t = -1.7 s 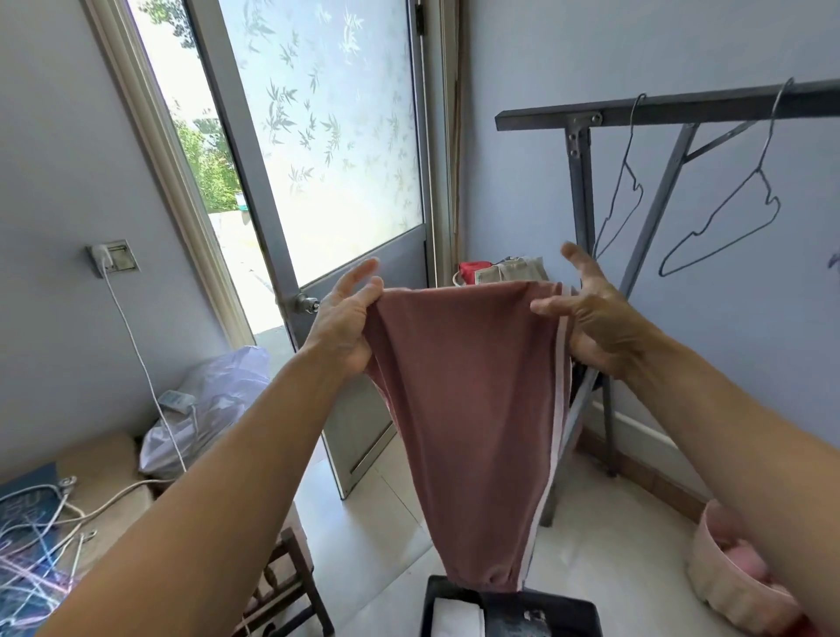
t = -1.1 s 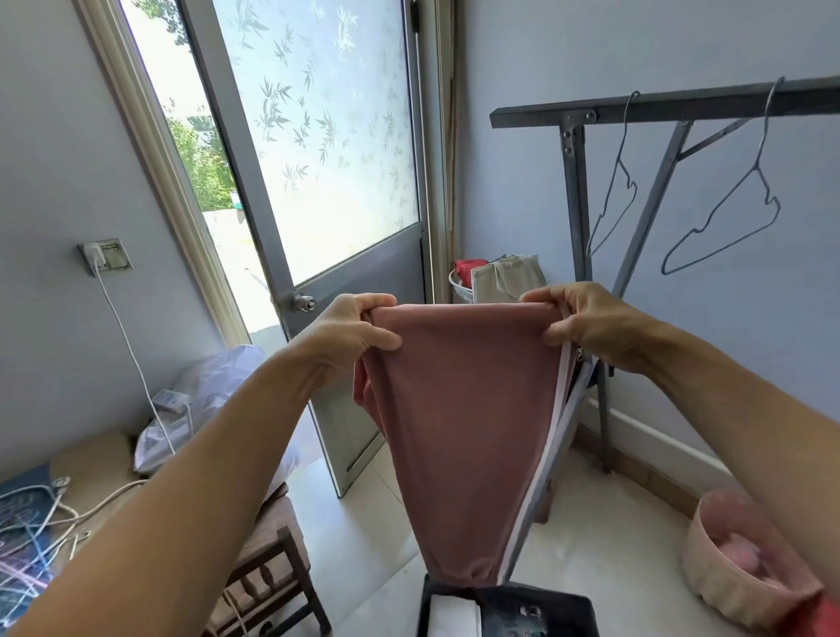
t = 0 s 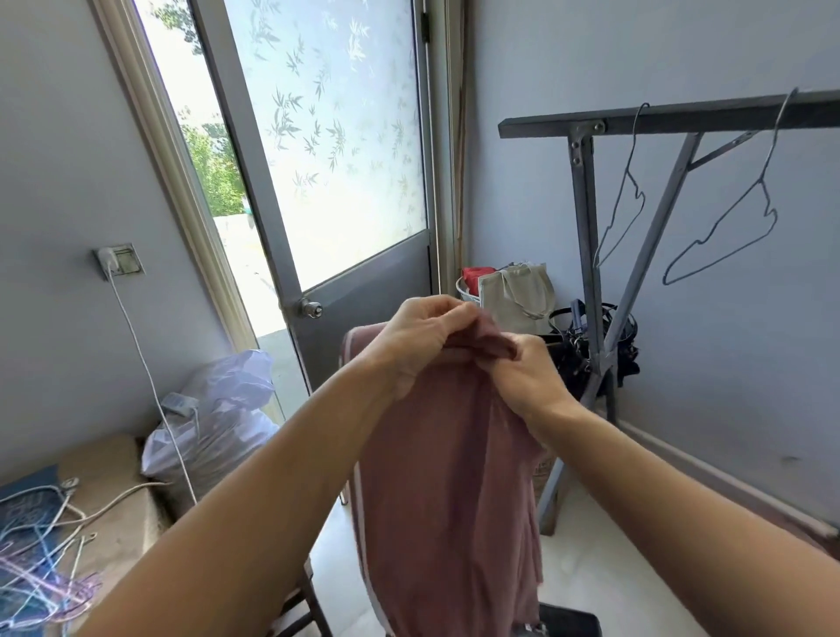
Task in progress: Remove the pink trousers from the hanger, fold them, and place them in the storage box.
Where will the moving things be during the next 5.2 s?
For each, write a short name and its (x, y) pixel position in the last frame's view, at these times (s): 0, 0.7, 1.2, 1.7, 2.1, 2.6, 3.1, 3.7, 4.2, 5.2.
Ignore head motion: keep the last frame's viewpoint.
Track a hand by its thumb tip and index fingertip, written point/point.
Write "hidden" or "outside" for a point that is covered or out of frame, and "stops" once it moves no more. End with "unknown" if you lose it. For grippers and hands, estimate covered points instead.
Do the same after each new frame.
pink trousers with white stripes: (449, 479) (462, 417) (451, 461) (470, 448) (483, 456) (494, 449) (479, 399) (484, 464) (494, 453) (459, 419)
left hand: (482, 311)/(482, 319) (415, 387)/(415, 373) (392, 352)/(397, 361) (413, 392)/(409, 349) (400, 382)/(384, 399) (356, 325)/(411, 352) (415, 367)/(428, 377) (413, 385)/(419, 376) (421, 426)/(436, 383) (411, 338)/(428, 335)
right hand: (469, 350)/(464, 352) (521, 286)/(507, 296) (532, 376)/(536, 327) (529, 391)/(520, 356) (551, 379)/(555, 386) (554, 297)/(548, 321) (560, 353)/(529, 358) (537, 379)/(540, 373) (550, 388)/(527, 371) (507, 383)/(476, 345)

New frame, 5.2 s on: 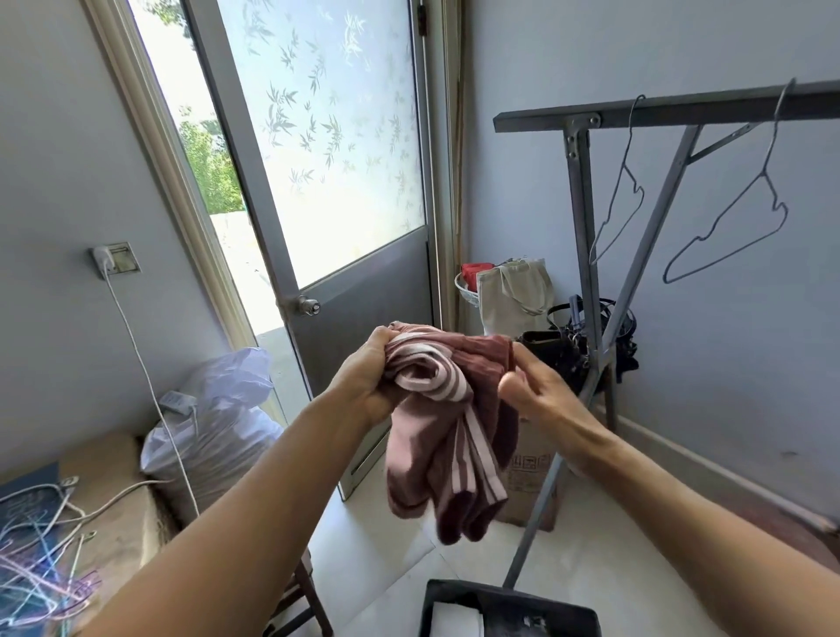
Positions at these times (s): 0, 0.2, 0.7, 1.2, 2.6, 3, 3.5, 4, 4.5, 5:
pink trousers with white stripes: (450, 418) (457, 391) (472, 426) (473, 422) (468, 444) (480, 415) (485, 453) (477, 452) (472, 488) (486, 541)
left hand: (403, 336)/(421, 333) (410, 327)/(430, 322) (468, 349)/(466, 345) (518, 311)/(486, 307) (481, 388)/(470, 384) (430, 408)/(422, 389) (416, 397)/(424, 404) (418, 441)/(426, 434) (456, 460)/(454, 456) (466, 509)/(445, 486)
right hand: (494, 383)/(468, 343) (451, 426)/(473, 336) (479, 385)/(472, 367) (496, 332)/(485, 359) (480, 339)/(478, 332) (530, 319)/(517, 329) (547, 423)/(519, 429) (510, 413)/(493, 423) (503, 418)/(467, 436) (499, 522)/(492, 511)

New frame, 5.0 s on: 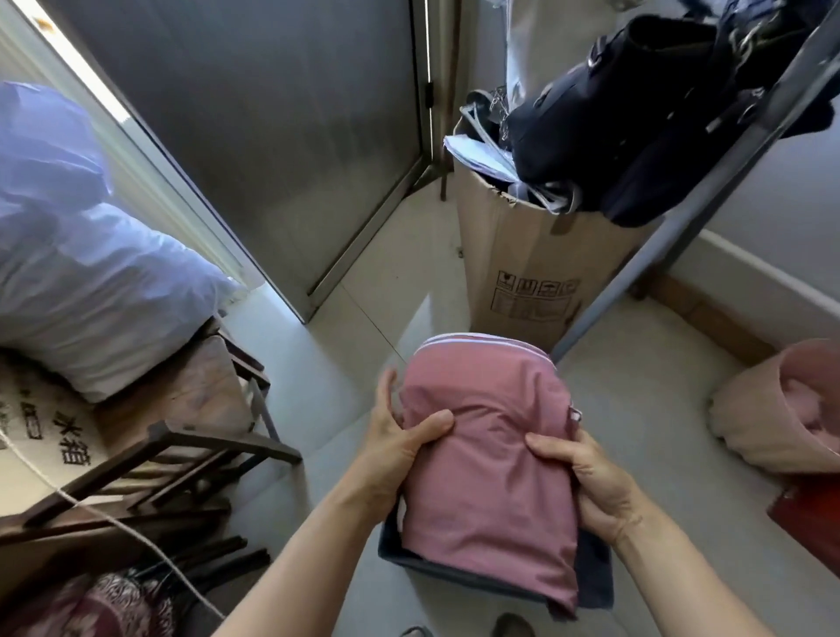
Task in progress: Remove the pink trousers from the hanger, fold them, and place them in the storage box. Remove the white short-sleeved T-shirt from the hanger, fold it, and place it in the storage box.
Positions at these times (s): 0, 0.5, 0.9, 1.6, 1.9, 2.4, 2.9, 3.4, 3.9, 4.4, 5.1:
pink trousers with white stripes: (491, 462) (514, 525) (520, 565) (504, 505) (502, 503) (501, 500) (512, 517) (512, 517) hidden hidden hidden
left hand: (459, 422)/(420, 368) (487, 510)/(473, 449) (497, 550)/(488, 495) (481, 500)/(478, 454) (496, 518)/(492, 456) (495, 505)/(493, 454) (538, 472)/(537, 460) (823, 554)/(801, 518) unknown
right hand: (523, 449)/(509, 416) (542, 490)/(557, 455) (541, 549)/(535, 517) (525, 500)/(525, 466) (510, 506)/(519, 464) (512, 509)/(520, 457) (548, 480)/(552, 450) (810, 584)/(798, 532) unknown

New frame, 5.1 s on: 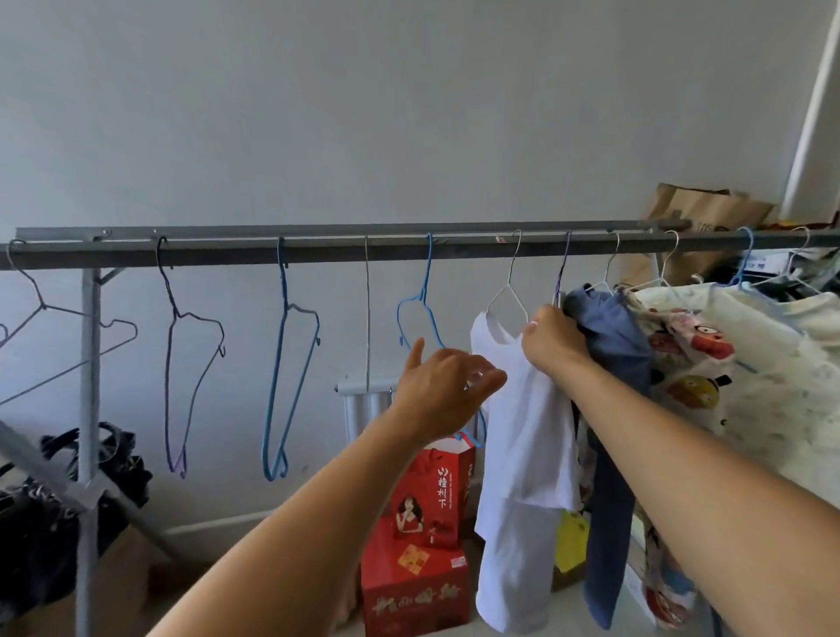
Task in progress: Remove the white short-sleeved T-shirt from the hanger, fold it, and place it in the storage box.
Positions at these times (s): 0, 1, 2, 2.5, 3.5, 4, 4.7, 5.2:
white short-sleeved T-shirt: (525, 453) (523, 536) (500, 543) (421, 553) (490, 541) (463, 537) (395, 485) (380, 484)
white wire hanger: (509, 307) (517, 357) (516, 369) (575, 393) (613, 383) (628, 424) (489, 294) (471, 277)
left hand: (499, 366)/(492, 370) (469, 348)/(476, 366) (446, 363)/(458, 370) (503, 409)/(503, 387) (464, 420)/(472, 416) (442, 357)/(448, 367) (408, 362)/(415, 361) (374, 314)/(387, 323)
right hand: (532, 325)/(536, 328) (606, 380)/(611, 380) (614, 386)/(613, 388) (586, 359)/(578, 364) (626, 346)/(617, 345) (618, 378)/(610, 384) (511, 279)/(506, 284) (428, 297)/(431, 308)

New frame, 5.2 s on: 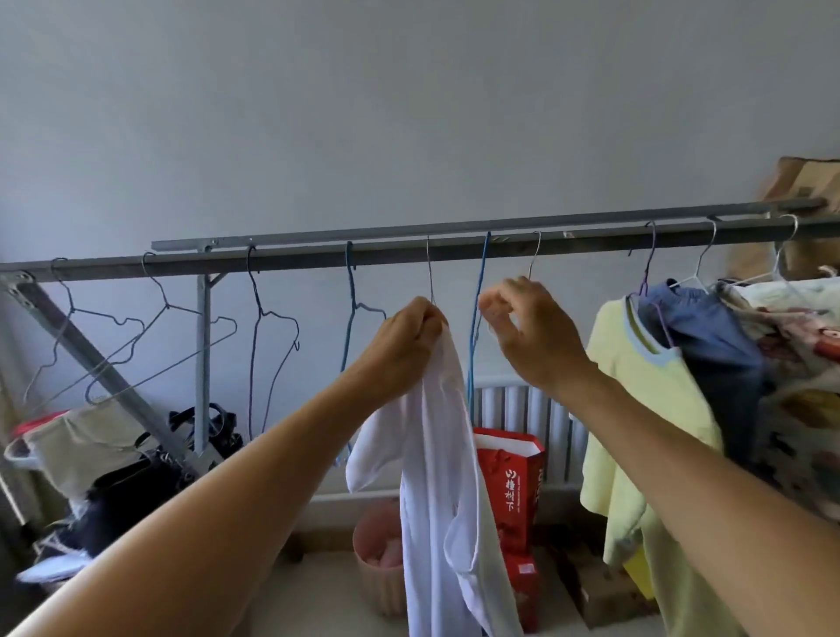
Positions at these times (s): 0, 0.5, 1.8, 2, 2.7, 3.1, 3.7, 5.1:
white short-sleeved T-shirt: (440, 479) (328, 585) outside outside outside outside outside outside
left hand: (431, 313)/(444, 322) (310, 363)/(330, 369) outside outside outside outside outside outside
right hand: (484, 297)/(489, 307) (326, 448)/(341, 411) outside outside outside outside outside outside

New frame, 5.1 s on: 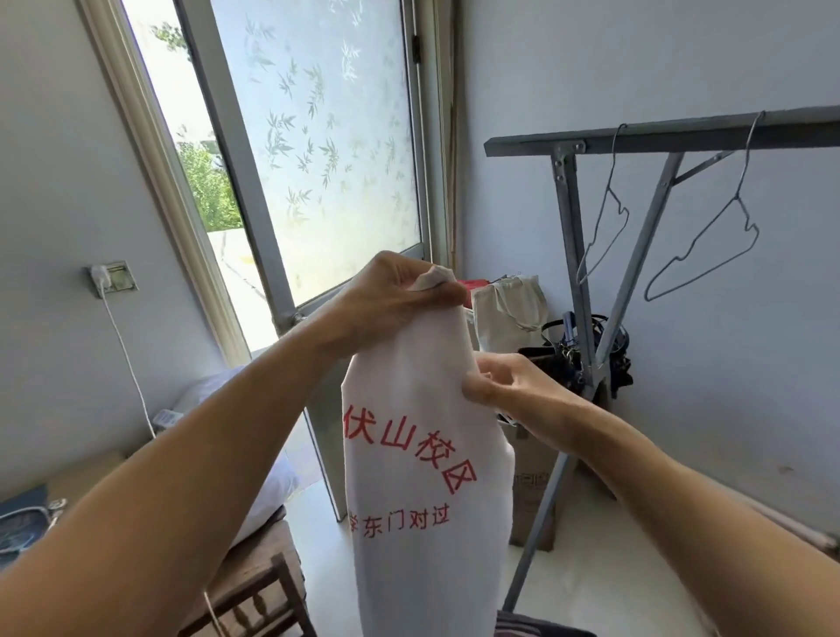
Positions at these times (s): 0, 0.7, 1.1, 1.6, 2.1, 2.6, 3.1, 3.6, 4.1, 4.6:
white short-sleeved T-shirt: (423, 466) (489, 467) (467, 444) (479, 434) (492, 447) (513, 383) (487, 386) (446, 432) (437, 398) (437, 434)
left hand: (473, 280)/(466, 309) (447, 365)/(458, 376) (440, 345)/(428, 316) (426, 327)/(430, 354) (453, 366)/(464, 373) (453, 363)/(486, 408) (460, 354)/(460, 357) (476, 386)/(463, 353) (387, 364)/(401, 368) (388, 384)/(399, 393)
right hand: (457, 373)/(433, 377) (494, 323)/(482, 328) (494, 380)/(484, 343) (507, 355)/(500, 356) (553, 330)/(504, 347) (540, 346)/(516, 347) (507, 388)/(487, 381) (458, 384)/(460, 354) (488, 334)/(473, 347) (471, 395)/(447, 410)

